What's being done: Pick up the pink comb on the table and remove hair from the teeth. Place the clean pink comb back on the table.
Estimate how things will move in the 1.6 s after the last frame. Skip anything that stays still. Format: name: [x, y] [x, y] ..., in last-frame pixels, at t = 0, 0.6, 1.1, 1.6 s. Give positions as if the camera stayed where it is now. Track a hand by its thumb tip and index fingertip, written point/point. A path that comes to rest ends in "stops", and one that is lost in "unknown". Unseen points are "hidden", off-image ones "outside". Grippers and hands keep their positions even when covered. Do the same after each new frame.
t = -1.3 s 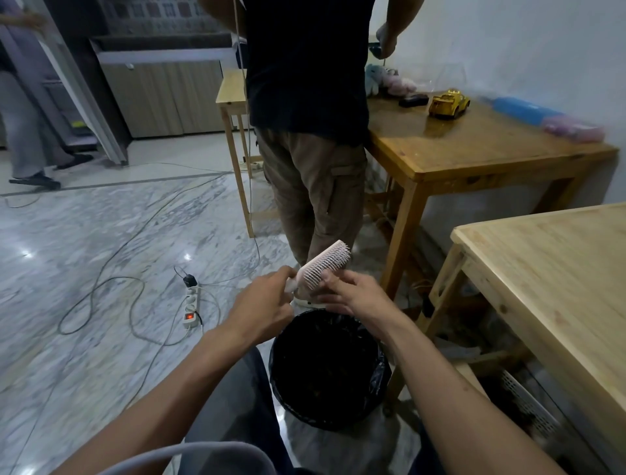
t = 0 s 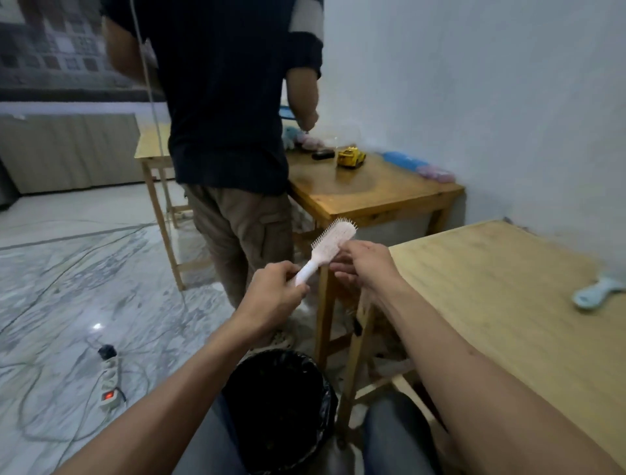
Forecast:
pink comb: [325, 251] [599, 268] outside outside
left hand: [306, 284]/[305, 274] [571, 306]/[558, 295] outside outside
right hand: [341, 245]/[336, 252] outside outside outside

